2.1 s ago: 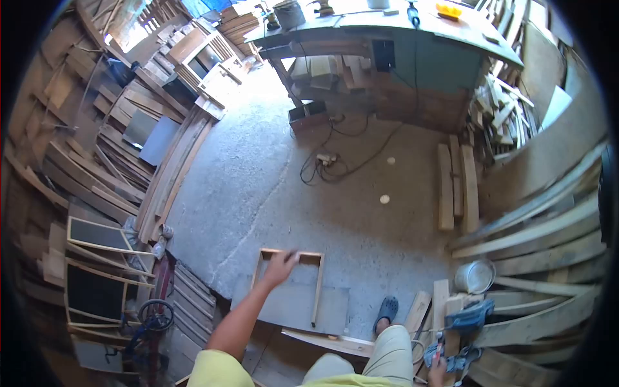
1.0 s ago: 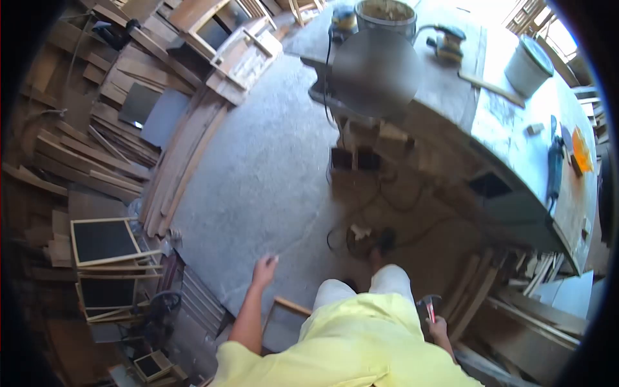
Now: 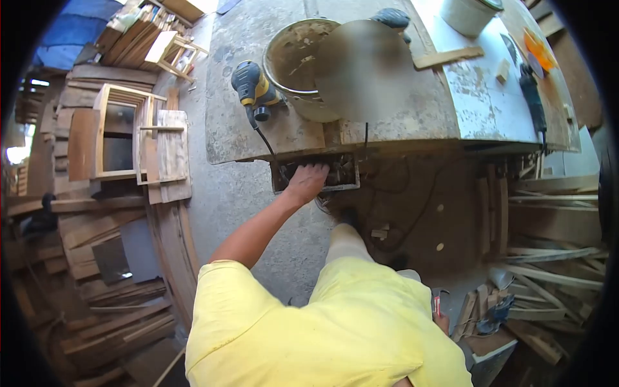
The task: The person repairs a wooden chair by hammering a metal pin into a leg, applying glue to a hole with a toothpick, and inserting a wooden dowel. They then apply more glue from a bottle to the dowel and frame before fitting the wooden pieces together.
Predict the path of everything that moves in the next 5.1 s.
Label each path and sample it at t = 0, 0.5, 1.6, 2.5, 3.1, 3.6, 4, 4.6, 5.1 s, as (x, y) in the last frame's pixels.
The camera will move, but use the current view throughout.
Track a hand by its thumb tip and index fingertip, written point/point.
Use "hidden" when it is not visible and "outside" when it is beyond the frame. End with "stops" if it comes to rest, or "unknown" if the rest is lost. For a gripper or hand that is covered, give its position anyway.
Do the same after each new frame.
claw hammer with red handle: (437, 306) hidden (363, 367) outside outside (392, 379) outside outside outside
metal pin punch with flared head: hidden (344, 178) (516, 377) (504, 367) (489, 374) outside outside outside outside
left hand: (319, 178)/(324, 171) (343, 172)/(346, 174) (512, 379)/(513, 378) (501, 369)/(503, 366) (487, 376)/(489, 373) outside outside outside outside
right hand: (433, 312)/(433, 315) (410, 334)/(407, 338) (365, 363)/(360, 363) outside outside (396, 378)/(397, 376) outside outside outside

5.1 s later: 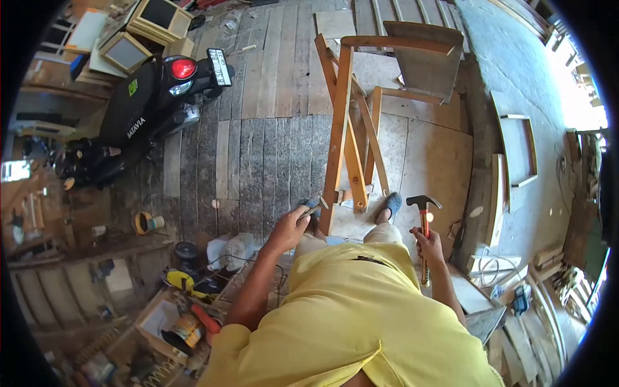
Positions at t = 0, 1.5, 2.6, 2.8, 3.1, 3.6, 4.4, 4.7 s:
claw hammer with red handle: (425, 223) (378, 238) (390, 241) (389, 231) (388, 219) (380, 213) (379, 210) (386, 208)
metal pin punch with flared head: (311, 210) hidden (382, 204) (376, 203) stops
left hand: (310, 218)/(309, 211) (369, 184)/(369, 185) (382, 207)/(378, 205) (377, 206)/(372, 205) stops
right hand: (416, 228)/(413, 232) (371, 226)/(364, 230) (389, 242)/(385, 241) (388, 232)/(385, 231) (387, 223)/(385, 220) (382, 217)/(378, 216) stops

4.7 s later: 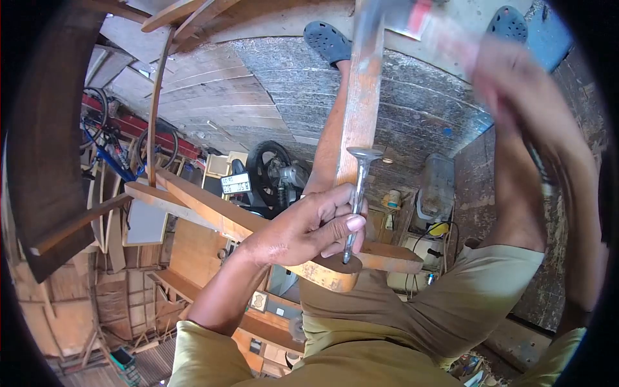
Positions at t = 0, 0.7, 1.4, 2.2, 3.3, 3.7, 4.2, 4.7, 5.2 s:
claw hammer with red handle: (440, 31) (438, 92) (545, 47) (460, 80) (538, 34) (532, 217) (399, 356) (379, 379) (438, 373)
metal pin punch with flared head: (356, 202) (354, 197) (359, 199) (363, 193) (375, 207) (227, 160) (293, 317) (350, 355) hidden
left hand: (363, 218)/(363, 223) (361, 210)/(363, 215) (365, 211)/(364, 218) (373, 201)/(379, 201) (386, 216)/(386, 215) (239, 166)/(258, 161) (293, 327)/(297, 309) (345, 356)/(346, 347) (307, 297)/(302, 291)
right hand: (475, 63)/(461, 73) (461, 102)/(448, 103) (512, 3)/(484, 6) (482, 92)/(465, 76) (554, 61)/(534, 38) (534, 233)/(528, 197) (376, 351)/(384, 340) (362, 376)/(367, 370) (426, 378)/(431, 371)

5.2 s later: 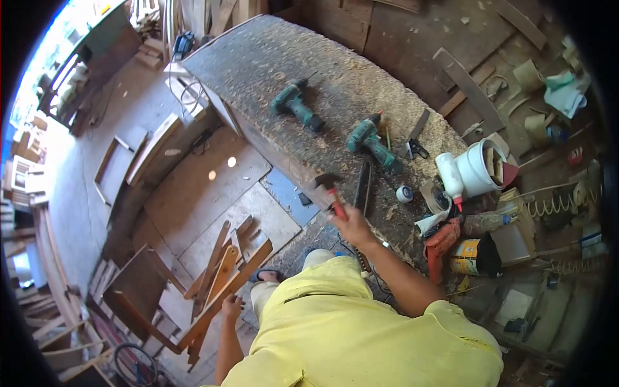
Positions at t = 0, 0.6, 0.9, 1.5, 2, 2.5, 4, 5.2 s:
claw hammer with red handle: (338, 207) (419, 149) (414, 145) (411, 147) (411, 147) (411, 147) (411, 147) hidden
left hand: (239, 296)/(240, 300) (236, 308)/(235, 310) (236, 287)/(236, 294) (233, 291)/(234, 295) (204, 288)/(208, 292) (231, 249)/(227, 246) (233, 254)/(224, 251) (133, 201)/(137, 206)
right hand: (329, 216)/(335, 217) (414, 144)/(415, 151) (414, 147)/(416, 150) (382, 169)/(385, 162) (284, 245)/(286, 239) (320, 286)/(328, 282) (343, 215)/(341, 214) (190, 109)/(193, 111)

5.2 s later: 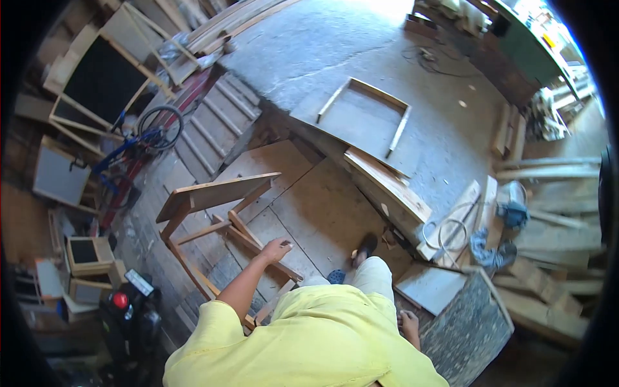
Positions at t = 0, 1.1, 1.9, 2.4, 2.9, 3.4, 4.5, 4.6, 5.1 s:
metal pin punch with flared head: (286, 246) (267, 211) (273, 207) (281, 176) (269, 180) (258, 184) hidden hidden hidden
chair seat panel with U-shaped wooden frame: (360, 124) (360, 124) (366, 72) (359, 96) (356, 117) (366, 116) stops
left hand: (292, 247)/(289, 244) (263, 205)/(265, 211) (277, 204)/(279, 207) (285, 171)/(285, 176) (269, 197)/(268, 206) (264, 180)/(264, 184) (327, 137)/(327, 138) (335, 132)/(334, 134) (356, 136)/(355, 136)
right hand: (403, 311)/(401, 311) (349, 142)/(343, 151) (377, 58)/(373, 60) (364, 93)/(358, 95) (347, 131)/(337, 130) (347, 123)/(347, 129) (435, 215)/(434, 220) (437, 218)/(435, 222) (429, 244)/(425, 247)

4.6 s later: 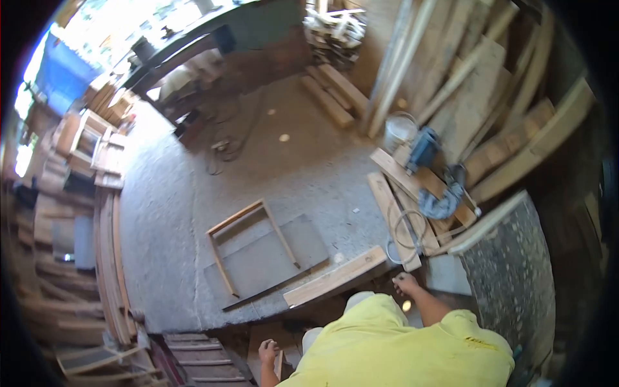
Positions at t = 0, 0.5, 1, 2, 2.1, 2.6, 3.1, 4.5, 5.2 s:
left hand: (273, 342)/(273, 340) (285, 336)/(284, 333) (278, 345)/(278, 342) (342, 324)/(339, 323) (349, 319)/(347, 318) (369, 287)/(367, 285) (411, 237)/(408, 234) (417, 302)/(416, 304) (478, 372)/(477, 371)
right hand: (393, 280)/(395, 282) (410, 296)/(411, 299) (410, 336)/(411, 337) (448, 363)/(446, 363) (465, 354)/(462, 354) (512, 281)/(511, 282) (502, 245)/(503, 249) (502, 254)/(503, 256) outside

